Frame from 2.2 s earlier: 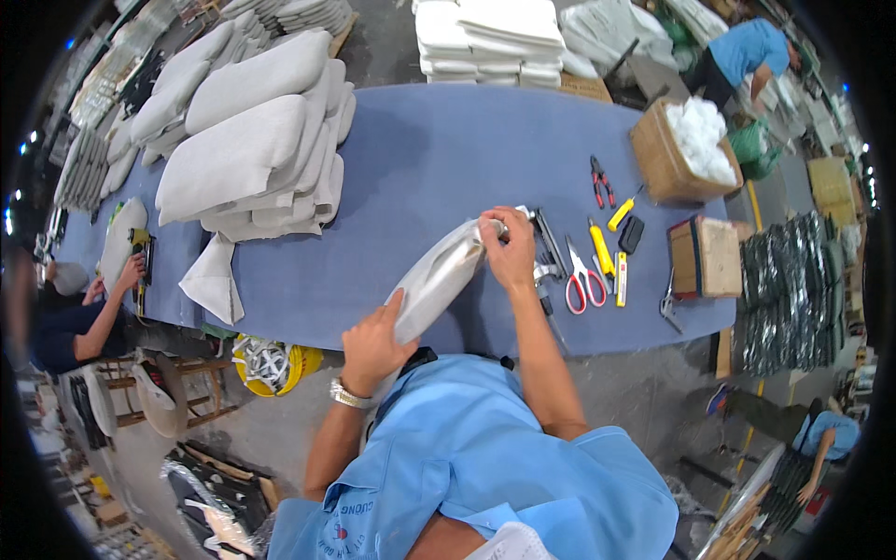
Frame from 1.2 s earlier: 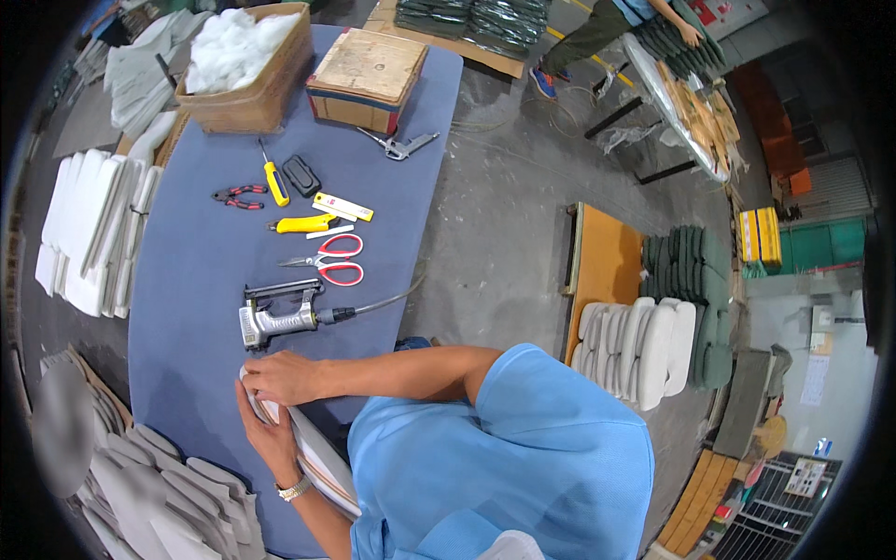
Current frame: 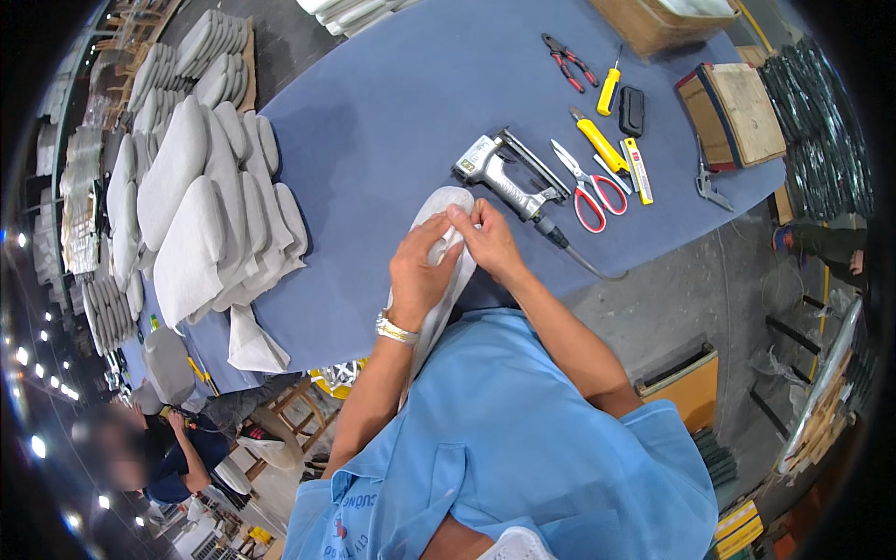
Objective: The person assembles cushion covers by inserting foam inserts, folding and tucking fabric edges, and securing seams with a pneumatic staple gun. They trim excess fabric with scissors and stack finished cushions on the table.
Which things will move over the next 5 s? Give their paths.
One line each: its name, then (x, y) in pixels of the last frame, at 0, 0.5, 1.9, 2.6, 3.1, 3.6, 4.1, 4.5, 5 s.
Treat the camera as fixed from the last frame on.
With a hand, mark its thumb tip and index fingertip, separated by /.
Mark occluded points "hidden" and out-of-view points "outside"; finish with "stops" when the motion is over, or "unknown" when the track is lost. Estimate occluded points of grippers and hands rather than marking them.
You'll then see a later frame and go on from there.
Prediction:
gray fabric-covered cushion: (438, 294) (423, 297) (429, 296) (429, 286) (428, 282) (408, 295) (411, 292) (417, 294) (436, 294)
silver pneumatic staple gun: (510, 179) (510, 179) (507, 168) (500, 250) (483, 252) (483, 239) (470, 234) (476, 233) (519, 243)
left hand: (453, 246)/(448, 222) (451, 185)/(462, 171) (457, 230)/(434, 188) (450, 242)/(437, 192) (436, 244)/(426, 187) (428, 231)/(409, 179) (422, 232)/(417, 181) (432, 235)/(427, 186) (461, 241)/(429, 193)
right hand: (448, 210)/(475, 228) (445, 214)/(463, 225) (505, 199)/(518, 165) (496, 273)/(499, 244) (477, 269)/(483, 241) (477, 258)/(477, 230) (468, 252)/(469, 227) (476, 251)/(480, 224) (505, 263)/(507, 242)

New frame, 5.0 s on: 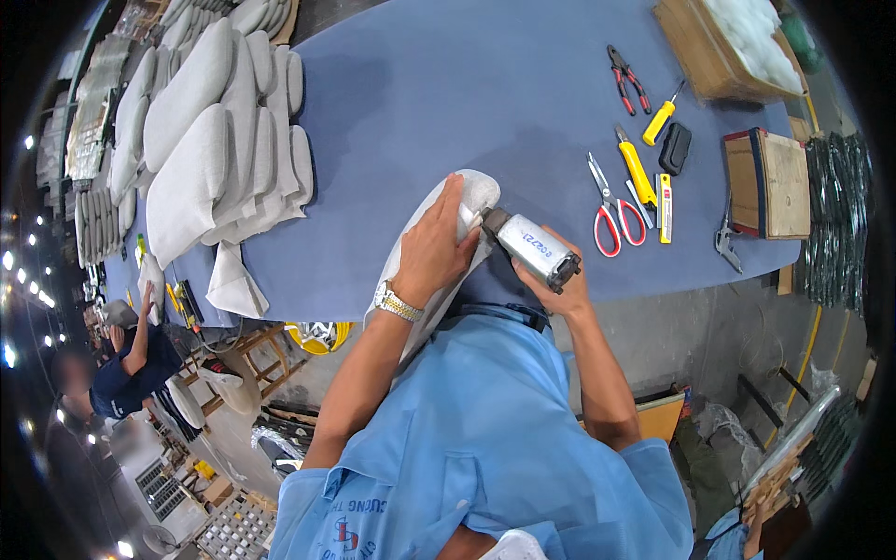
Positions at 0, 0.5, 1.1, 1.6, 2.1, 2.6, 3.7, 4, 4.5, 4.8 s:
gray fabric-covered cushion: (437, 280) (432, 289) (432, 289) (418, 279) (396, 263) (400, 269) (379, 267) (377, 258) (381, 264) (394, 273)
silver pneumatic staple gun: (533, 249) (529, 249) (528, 250) (511, 249) (489, 236) (488, 237) (460, 234) (456, 224) (466, 224) (517, 247)
left hand: (475, 232)/(455, 175) (473, 243)/(465, 175) (516, 132)/(530, 132) (500, 161)/(518, 181) (483, 148)/(485, 175) (487, 164)/(494, 174) (475, 158)/(457, 188) (474, 149)/(462, 184) (477, 128)/(467, 185) (483, 133)/(494, 176)
right hand: (513, 266)/(521, 245) (513, 265)/(521, 247) (514, 267)/(526, 252) (497, 260)/(509, 242) (475, 257)/(482, 227) (474, 259)/(483, 230) (455, 259)/(466, 232) (453, 255)/(465, 224) (468, 251)/(475, 223) (513, 265)/(521, 238)

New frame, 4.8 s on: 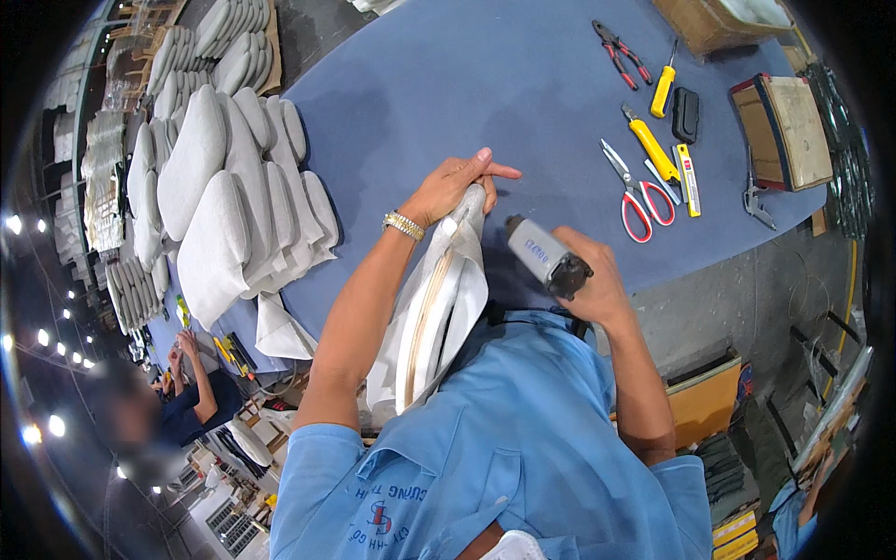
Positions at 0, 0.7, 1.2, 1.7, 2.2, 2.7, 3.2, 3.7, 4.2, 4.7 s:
gray fabric-covered cushion: (431, 301) (326, 351) (321, 262) (338, 207) (366, 323) (390, 329) (399, 328) (340, 315) (405, 211) (413, 221)
silver pneumatic staple gun: (546, 258) (561, 242) stops
left hand: (490, 146)/(511, 185) (158, 270)/(224, 201) (149, 192)/(211, 158) (171, 157)/(200, 150) (250, 425)/(259, 399) (341, 440)/(345, 419) (318, 437)/(324, 415) (110, 249)/(163, 205) (378, 284)/(373, 264) (454, 312)/(422, 298)
right hand: (546, 274)/(549, 245) (526, 262)/(516, 232) (606, 339)/(605, 311) (602, 357)/(607, 309) (575, 374)/(584, 319) (588, 367)/(589, 311) (497, 320)/(471, 263) (464, 312)/(476, 291) (418, 242)/(455, 234) (449, 238)/(451, 230)

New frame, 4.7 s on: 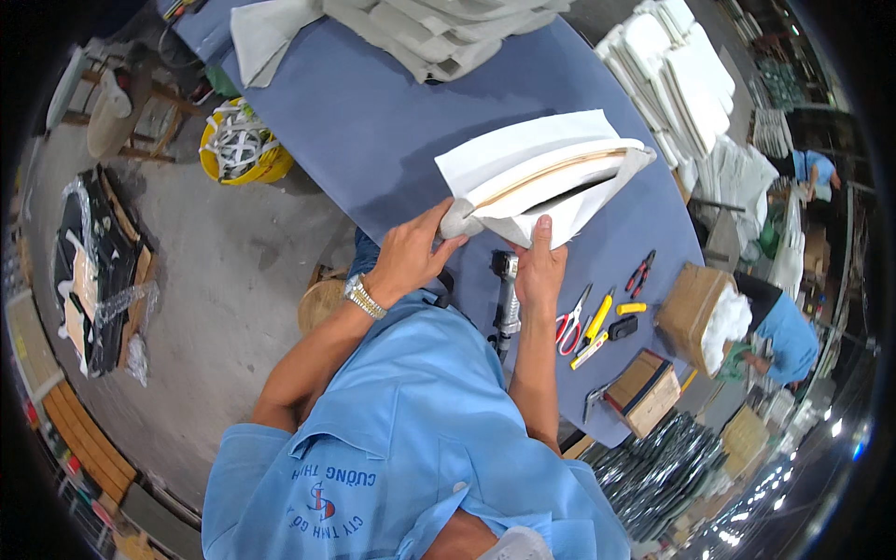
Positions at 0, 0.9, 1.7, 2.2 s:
gray fabric-covered cushion: (543, 179) (540, 191) (541, 188) (537, 208)
silver pneumatic staple gun: (507, 294) (507, 294) (520, 292) (609, 314)
left hand: (462, 241)/(449, 200) (434, 228)/(434, 188) (423, 221)/(450, 178) (437, 242)/(459, 202)
right hand: (544, 216)/(526, 207) (458, 227)/(455, 212) (501, 299)/(535, 280) (577, 330)/(585, 312)

